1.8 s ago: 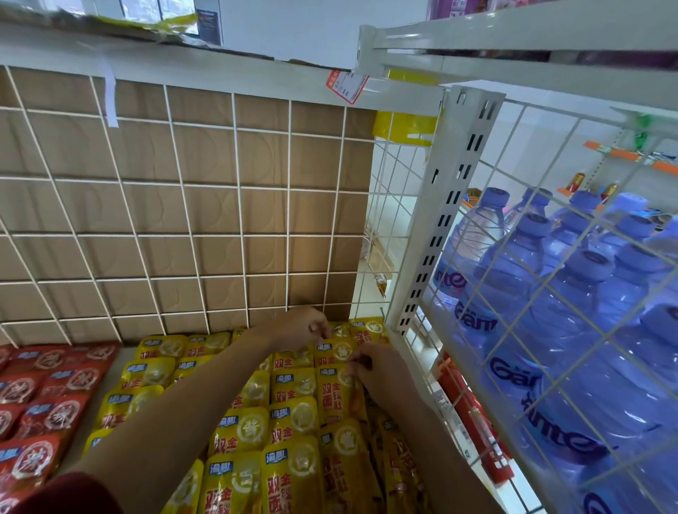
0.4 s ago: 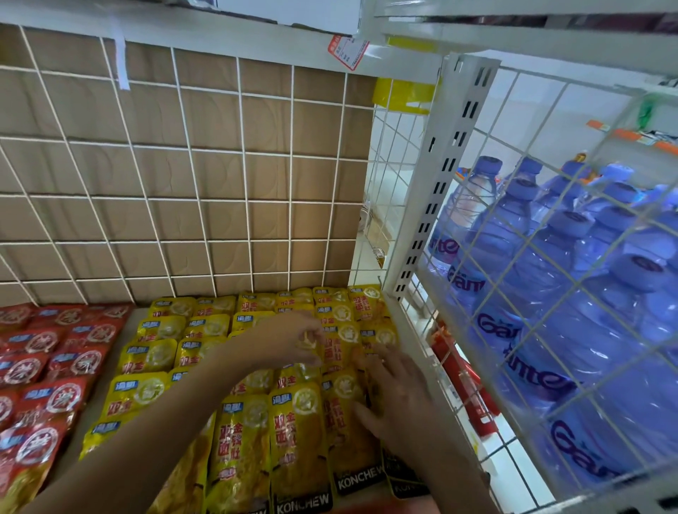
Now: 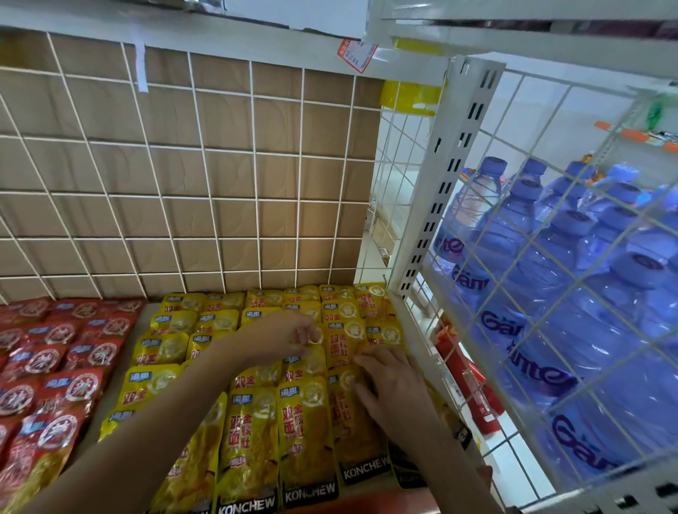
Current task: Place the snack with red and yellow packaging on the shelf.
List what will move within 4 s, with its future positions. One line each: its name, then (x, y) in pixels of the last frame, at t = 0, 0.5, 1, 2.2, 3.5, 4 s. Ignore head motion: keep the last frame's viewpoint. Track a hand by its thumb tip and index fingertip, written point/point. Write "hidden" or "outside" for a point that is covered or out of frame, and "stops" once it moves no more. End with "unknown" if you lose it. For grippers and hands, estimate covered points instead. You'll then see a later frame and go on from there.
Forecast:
yellow KONCHEW snack packet: (405, 456) (402, 418) (412, 408) (416, 401) hidden hidden
left hand: (312, 347)/(318, 337) (341, 351)/(343, 339) (355, 392)/(347, 351) (355, 359)/(361, 354) (342, 359)/(336, 342) (343, 346)/(337, 340)
right hand: (351, 380)/(352, 364) (375, 427)/(410, 343) (387, 395)/(414, 349) (387, 392)/(406, 336) (352, 384)/(352, 358) (365, 373)/(351, 359)

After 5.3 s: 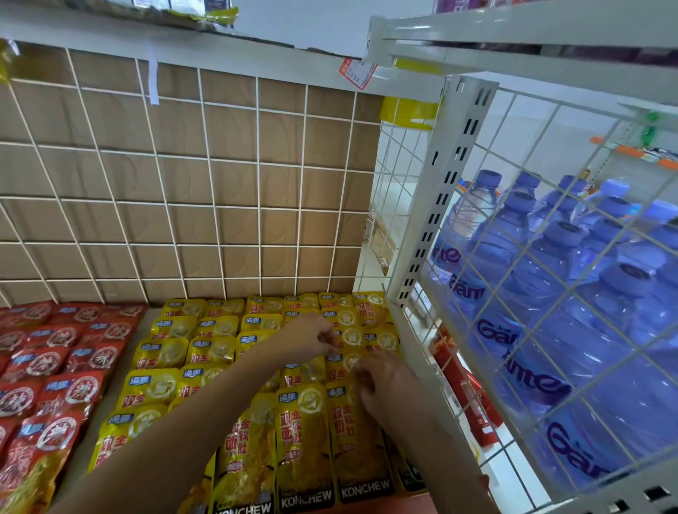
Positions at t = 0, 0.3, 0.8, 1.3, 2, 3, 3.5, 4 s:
yellow KONCHEW snack packet: (403, 456) (403, 456) (403, 456) (403, 456) (403, 456) (398, 434) (403, 428) (403, 424)
left hand: (340, 348)/(335, 344) (341, 347)/(335, 344) (327, 397)/(312, 341) (318, 396)/(303, 387) (330, 401)/(317, 377) (356, 426)/(336, 395) (362, 325)/(364, 312) (377, 329)/(381, 328)
right hand: (359, 371)/(352, 365) (357, 373)/(351, 365) (342, 378)/(341, 357) (330, 384)/(346, 377) (330, 402)/(335, 343) (370, 396)/(378, 358) (391, 372)/(399, 345) (396, 353)/(399, 356)

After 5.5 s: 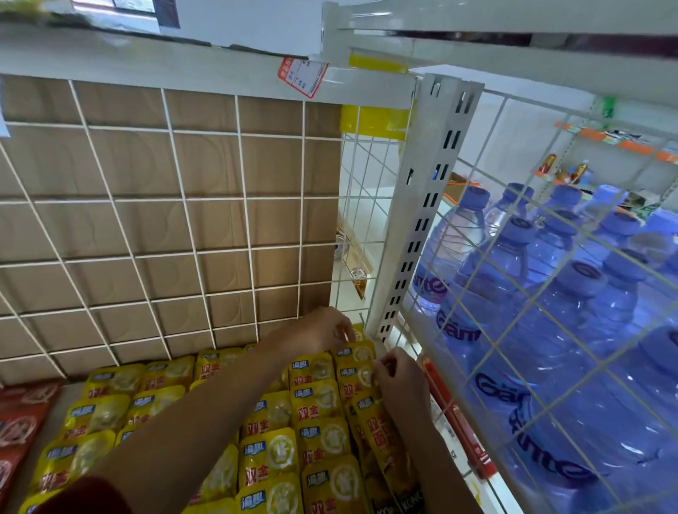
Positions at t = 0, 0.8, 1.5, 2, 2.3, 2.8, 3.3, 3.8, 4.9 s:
yellow KONCHEW snack packet: (387, 447) (392, 457) (391, 460) (397, 460) (402, 474) (396, 472) outside outside outside
left hand: (341, 344)/(351, 341) (343, 351)/(353, 344) (346, 347)/(356, 338) (367, 396)/(371, 386) (367, 409)/(371, 398) (363, 405)/(372, 401) (356, 403)/(367, 403) (356, 403)/(365, 402) (343, 411)/(344, 407)
right hand: (374, 359)/(376, 364) (371, 368)/(375, 374) (380, 364)/(381, 367) (379, 435)/(401, 407) (383, 447)/(405, 416) (381, 446)/(403, 413) (391, 474)/(394, 450) (395, 475)/(396, 439) (365, 489)/(374, 438)

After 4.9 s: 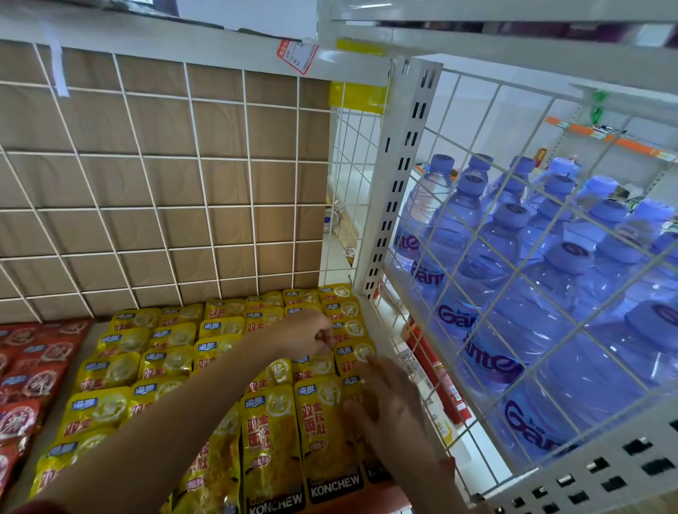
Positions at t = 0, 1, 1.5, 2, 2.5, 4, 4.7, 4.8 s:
left hand: (331, 346)/(332, 344) (328, 341)/(329, 344) (329, 342)/(330, 343) (333, 337)/(334, 335) (341, 342)/(353, 334) (330, 400)/(321, 372) (326, 362)/(312, 321) (327, 362)/(315, 320)
right hand: (346, 396)/(356, 361) (325, 401)/(326, 370) (325, 405)/(325, 368) (349, 385)/(358, 348) (350, 408)/(370, 353) (347, 394)/(367, 348) (339, 341)/(346, 308) (334, 338)/(340, 306)

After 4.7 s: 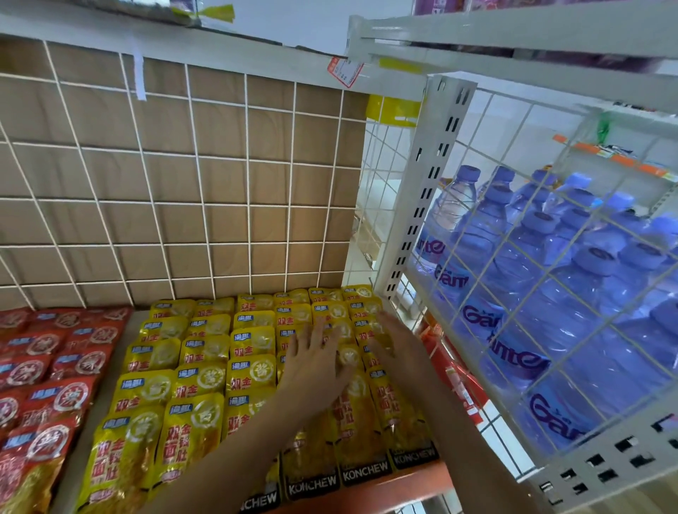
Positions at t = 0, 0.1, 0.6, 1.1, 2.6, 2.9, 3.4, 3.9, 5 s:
yellow KONCHEW snack packet: (398, 415) (398, 415) (398, 415) (398, 415) (390, 418) (389, 418) (388, 419) (389, 419) (392, 443)
left hand: (354, 356)/(340, 317) (355, 355)/(343, 317) (357, 355)/(343, 315) (353, 338)/(347, 310) (374, 343)/(369, 333) (371, 336)/(367, 332) (369, 333)/(366, 330) (369, 336)/(366, 328) (323, 386)/(319, 368)
right hand: (367, 336)/(372, 306) (360, 334)/(365, 304) (359, 336)/(365, 307) (374, 327)/(376, 309) (374, 379)/(381, 349) (372, 380)/(382, 352) (373, 382)/(384, 353) (374, 380)/(382, 354) (356, 380)/(345, 363)

